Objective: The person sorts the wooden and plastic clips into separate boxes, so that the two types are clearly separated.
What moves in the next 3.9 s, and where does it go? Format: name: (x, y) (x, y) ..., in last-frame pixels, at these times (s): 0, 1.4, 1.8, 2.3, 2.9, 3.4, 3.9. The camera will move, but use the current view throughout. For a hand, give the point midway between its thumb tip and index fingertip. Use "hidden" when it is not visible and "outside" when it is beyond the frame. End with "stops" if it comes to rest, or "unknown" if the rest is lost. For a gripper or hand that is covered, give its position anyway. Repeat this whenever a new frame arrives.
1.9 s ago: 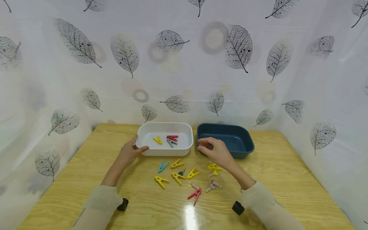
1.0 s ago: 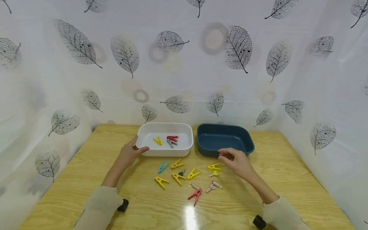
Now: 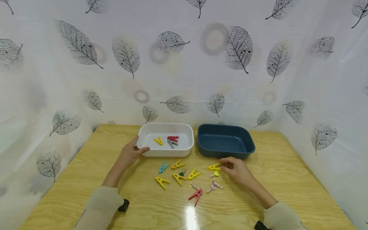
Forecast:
yellow plastic clothespin: (214, 167) (215, 167) (216, 165) (218, 164) (217, 158) (210, 150) (199, 143)
right hand: (220, 166) (219, 169) (220, 168) (222, 166) (221, 161) (213, 154) (202, 147)

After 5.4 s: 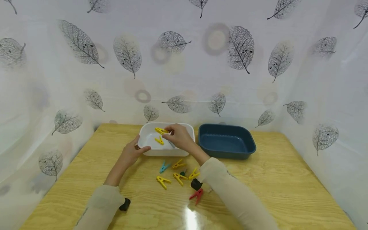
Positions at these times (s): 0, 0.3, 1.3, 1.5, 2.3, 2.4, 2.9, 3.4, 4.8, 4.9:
yellow plastic clothespin: (162, 132) (156, 131) (155, 146) stops
right hand: (162, 134) (156, 133) (157, 135) (158, 135) (170, 138) (171, 138) (180, 142) (187, 147) (199, 169) (198, 170)

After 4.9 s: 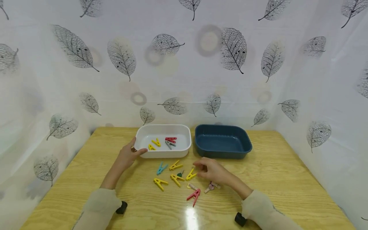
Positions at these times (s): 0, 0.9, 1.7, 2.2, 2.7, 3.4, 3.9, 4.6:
yellow plastic clothespin: (190, 175) (191, 175) (192, 170) (192, 162) (189, 153) (185, 137) (184, 129) (181, 126)
right hand: (195, 171) (192, 174) (194, 171) (194, 163) (192, 155) (188, 139) (186, 130) (181, 127)

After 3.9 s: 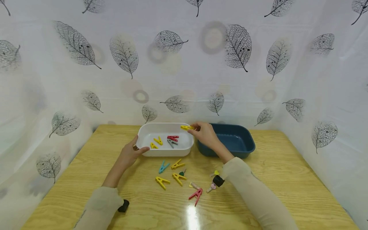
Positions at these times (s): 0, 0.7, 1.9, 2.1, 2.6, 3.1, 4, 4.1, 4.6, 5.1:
yellow plastic clothespin: (187, 128) (183, 124) (182, 138) stops
right hand: (188, 129) (183, 126) (186, 126) (187, 127) (188, 134) (191, 146) (196, 172) (196, 175) (198, 187) (197, 193)

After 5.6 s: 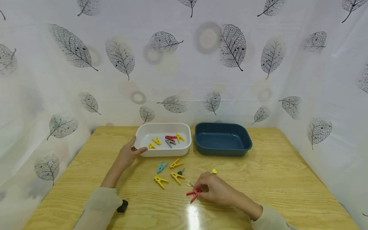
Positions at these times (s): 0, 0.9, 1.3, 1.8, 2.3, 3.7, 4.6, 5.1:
pinkish-red plastic clothespin: (195, 194) (194, 194) (194, 193) (193, 189) (193, 182) (192, 161) (181, 145) (176, 141)
right hand: (195, 194) (193, 196) (192, 195) (192, 191) (193, 185) (191, 165) (180, 149) (175, 144)

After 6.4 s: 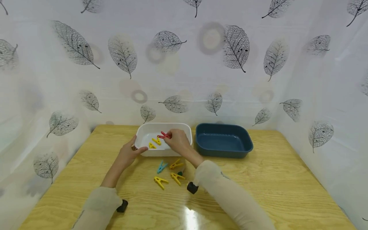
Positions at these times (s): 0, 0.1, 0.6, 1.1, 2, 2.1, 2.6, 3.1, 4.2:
pinkish-red plastic clothespin: (164, 135) (164, 135) (162, 145) stops
right hand: (165, 138) (165, 138) (165, 141) (165, 141) (175, 147) (176, 149) (182, 160) (185, 169) (182, 184)

